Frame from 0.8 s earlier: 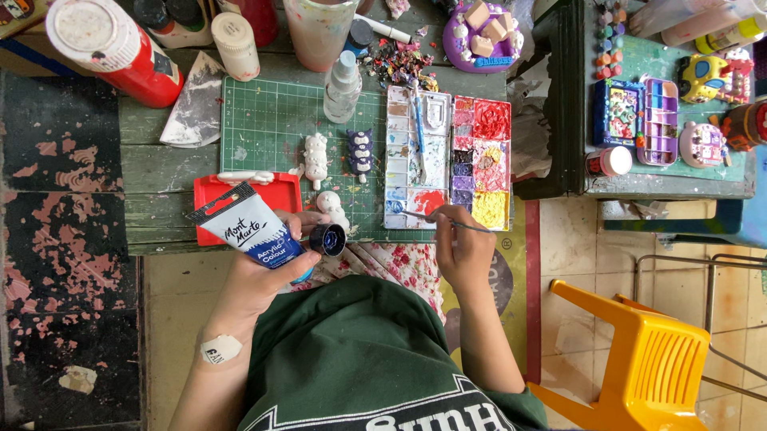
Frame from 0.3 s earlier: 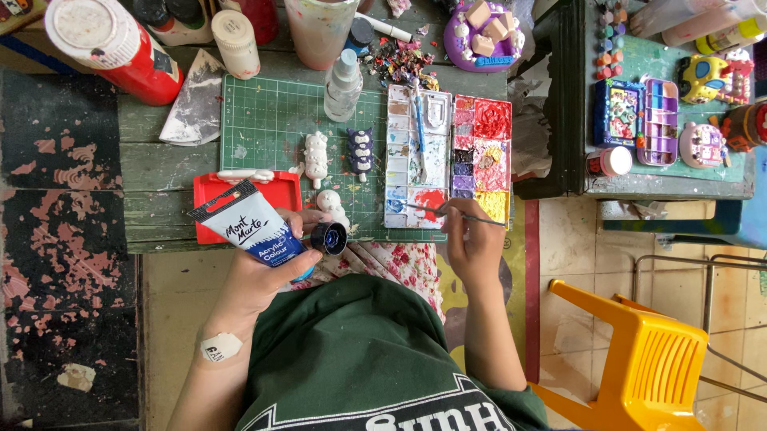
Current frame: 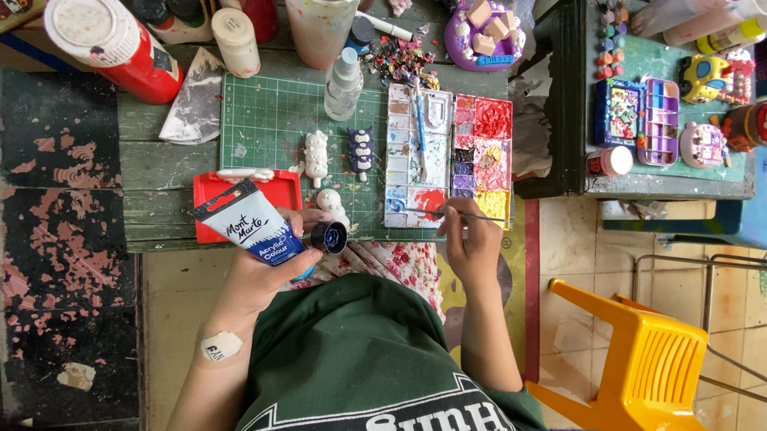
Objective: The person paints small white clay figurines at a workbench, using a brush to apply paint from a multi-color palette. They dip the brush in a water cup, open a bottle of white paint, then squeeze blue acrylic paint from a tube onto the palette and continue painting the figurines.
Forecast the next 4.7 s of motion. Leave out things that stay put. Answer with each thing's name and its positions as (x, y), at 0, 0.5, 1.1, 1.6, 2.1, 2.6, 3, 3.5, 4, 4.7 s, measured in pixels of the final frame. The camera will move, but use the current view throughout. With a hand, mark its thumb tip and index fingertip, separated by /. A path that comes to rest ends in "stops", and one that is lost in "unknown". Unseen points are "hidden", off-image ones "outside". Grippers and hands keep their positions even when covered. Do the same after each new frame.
blue acrylic paint tube: (252, 226) (251, 228) (252, 228) (251, 229) (243, 228) (232, 217) (232, 214) (217, 210) stops
black paint tube cap: (330, 237) (329, 239) (331, 239) (331, 240) (323, 237) (312, 223) (309, 219) (292, 213) stops
thin dark paintbrush: (452, 214) (450, 209) (448, 213) (443, 211) (449, 208) (445, 213) (444, 207) (439, 211) stops
left hand: (315, 257)/(298, 233) (316, 258)/(299, 234) (317, 259)/(300, 236) (317, 260)/(300, 236) (310, 256)/(293, 233) (298, 247)/(280, 221) (295, 243)/(276, 219) (278, 235)/(263, 211) stops
right hand: (452, 207)/(447, 207) (451, 200)/(446, 205) (447, 203)/(444, 205) (439, 201)/(436, 203) (441, 202)/(440, 203) (447, 202)/(443, 204) (447, 199)/(442, 201) (440, 202)/(434, 203) (434, 201)/(431, 201) (431, 202)/(429, 202)

